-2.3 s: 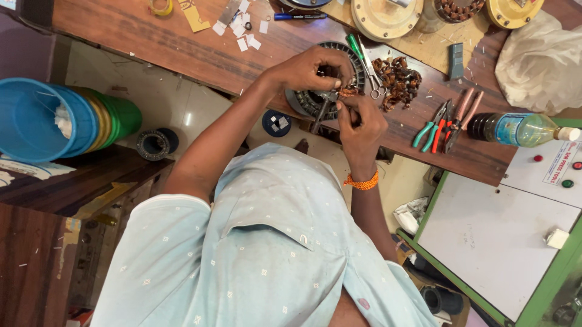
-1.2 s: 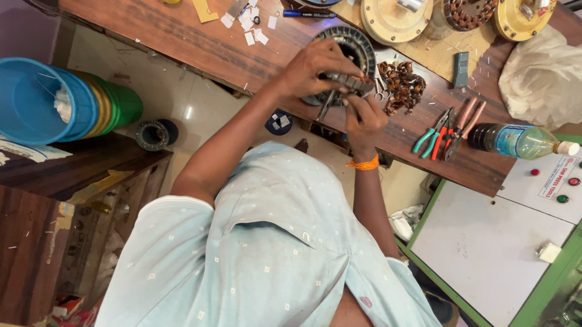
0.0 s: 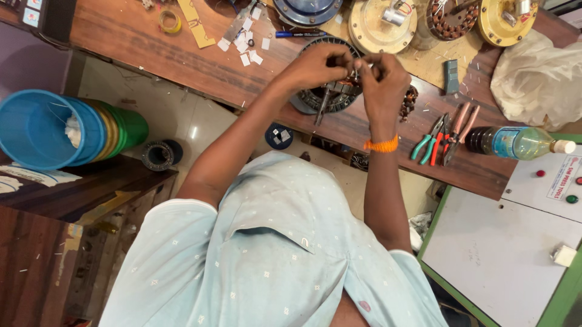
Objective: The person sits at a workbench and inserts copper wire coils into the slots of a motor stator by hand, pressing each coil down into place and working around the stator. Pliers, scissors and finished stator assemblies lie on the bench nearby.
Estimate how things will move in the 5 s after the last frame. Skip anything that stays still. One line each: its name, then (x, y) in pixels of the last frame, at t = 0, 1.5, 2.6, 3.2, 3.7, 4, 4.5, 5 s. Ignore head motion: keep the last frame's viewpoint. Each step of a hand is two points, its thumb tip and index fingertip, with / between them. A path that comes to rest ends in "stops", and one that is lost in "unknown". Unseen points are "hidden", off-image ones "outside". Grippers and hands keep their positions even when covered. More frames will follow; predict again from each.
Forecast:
motor stator with shaft and copper coils: (336, 86) (337, 91) (334, 89) (338, 95) (336, 95) (334, 92) (329, 93) (334, 99)
left hand: (356, 74)/(361, 66) (352, 99)/(338, 80) (343, 83)/(349, 80) (338, 111)/(337, 87) (331, 105)/(335, 82) (348, 89)/(341, 67) (334, 88)/(341, 84) (336, 113)/(334, 89)
right hand: (355, 56)/(362, 57) (359, 75)/(362, 76) (340, 96)/(345, 94) (332, 119)/(336, 117) (359, 93)/(362, 92) (354, 76)/(356, 72) (337, 99)/(343, 96) (340, 117)/(343, 117)

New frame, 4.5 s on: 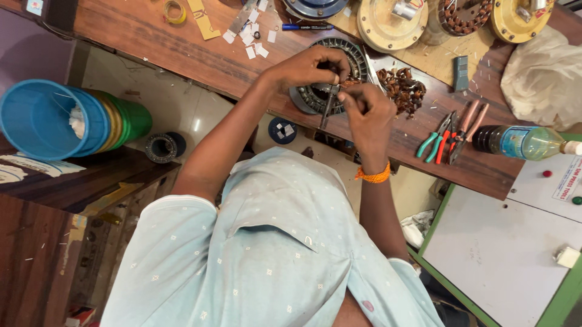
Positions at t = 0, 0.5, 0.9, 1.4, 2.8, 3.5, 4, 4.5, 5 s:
motor stator with shaft and copper coils: (336, 87) (340, 94) (338, 93) (339, 88) (339, 98) (341, 90) (337, 96) stops
left hand: (341, 83)/(348, 79) (342, 108)/(340, 83) (342, 103)/(343, 81) (359, 85)/(344, 73) (347, 110)/(344, 87) (354, 89)/(345, 75) (340, 94)/(346, 89) (341, 114)/(336, 91) (342, 112)/(338, 88)
right hand: (343, 94)/(350, 90) (346, 112)/(348, 112) (361, 92)/(367, 92) (360, 69)/(362, 70) (361, 99)/(367, 98) (359, 75)/(367, 77) (338, 106)/(345, 104) (334, 121)/(338, 121) (360, 95)/(366, 99)

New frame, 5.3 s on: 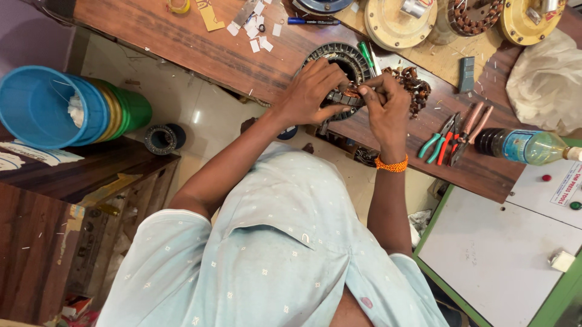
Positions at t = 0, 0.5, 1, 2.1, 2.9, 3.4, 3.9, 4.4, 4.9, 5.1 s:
left hand: (347, 110)/(342, 84) (346, 110)/(341, 84) (354, 84)/(350, 71) (344, 111)/(339, 86) (359, 89)/(342, 76) (346, 85)/(345, 84) (342, 103)/(349, 87) (345, 112)/(353, 91) (355, 86)/(353, 75) (342, 86)/(345, 84)
right hand: (361, 86)/(366, 90) (362, 93)/(366, 91) (359, 71)/(369, 72) (337, 116)/(342, 118) (361, 79)/(362, 78) (357, 83)/(362, 84) (330, 116)/(337, 117) (366, 106)/(369, 105) (363, 77)/(369, 76) (347, 98)/(353, 96)

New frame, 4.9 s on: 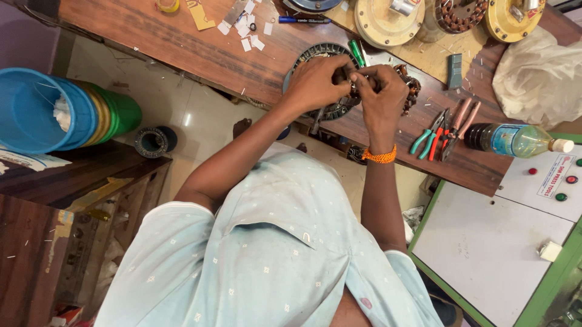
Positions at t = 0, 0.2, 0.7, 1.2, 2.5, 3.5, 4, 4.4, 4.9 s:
left hand: (347, 85)/(344, 74) (334, 84)/(337, 83) (334, 112)/(339, 86) (332, 106)/(339, 84) (339, 88)/(338, 85) (335, 111)/(335, 87) (346, 87)/(343, 57) (348, 75)/(350, 70) (346, 93)/(345, 73)
right hand: (354, 75)/(360, 75) (339, 97)/(345, 94) (326, 120)/(330, 119) (352, 93)/(355, 95) (338, 107)/(343, 109) (352, 95)/(355, 97) (356, 57)/(363, 56) (349, 75)/(357, 73) (333, 106)/(337, 107)

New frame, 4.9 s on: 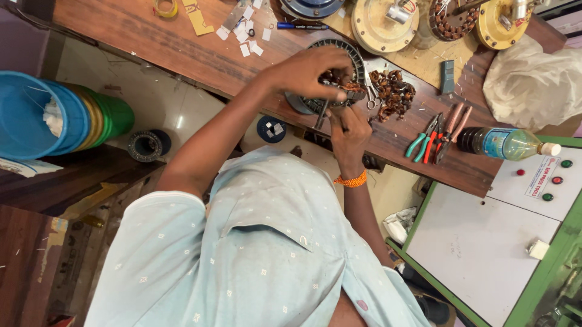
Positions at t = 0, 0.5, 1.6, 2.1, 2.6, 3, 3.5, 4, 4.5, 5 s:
left hand: (343, 98)/(342, 78) (336, 102)/(338, 81) (337, 85)/(344, 80) (330, 104)/(330, 80) (333, 101)/(334, 81) (353, 83)/(345, 69) (341, 86)/(344, 81) (339, 108)/(337, 82) (335, 105)/(338, 82) (349, 81)/(348, 72)
right hand: (330, 111)/(334, 111) (356, 93)/(359, 95) (330, 97)/(337, 94) (326, 110)/(329, 111) (357, 94)/(362, 97) (356, 71)/(358, 73) (336, 97)/(341, 96) (336, 116)/(338, 114) (357, 94)/(360, 94) (354, 72)/(360, 72)

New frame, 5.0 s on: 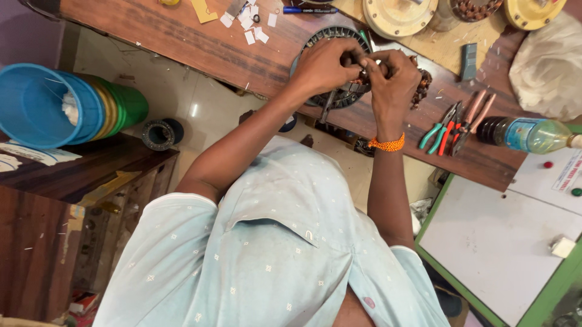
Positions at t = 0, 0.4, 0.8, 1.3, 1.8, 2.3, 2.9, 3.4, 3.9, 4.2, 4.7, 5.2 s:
motor stator with shaft and copper coils: (342, 82) (342, 84) (346, 88) (348, 92) (345, 87) (340, 82) (341, 87) (342, 89) (341, 86) (335, 89) stops
left hand: (359, 67)/(358, 58) (343, 78)/(349, 74) (351, 80)/(354, 74) (352, 104)/(359, 81) (354, 97)/(359, 75) (360, 72)/(363, 64) (344, 93)/(342, 73) (343, 100)/(345, 76) (351, 77)/(351, 70) (341, 84)/(345, 80) (344, 110)/(343, 84) (353, 98)/(347, 75)
right hand: (365, 58)/(371, 57) (342, 94)/(351, 94) (352, 100)/(356, 105) (362, 116)/(364, 114) (370, 74)/(374, 80) (363, 63)/(370, 64) (339, 102)/(343, 100) (364, 88)/(369, 88) (365, 65)/(371, 65) (335, 100)/(342, 99) (348, 115)/(351, 114) (361, 82)/(365, 79)

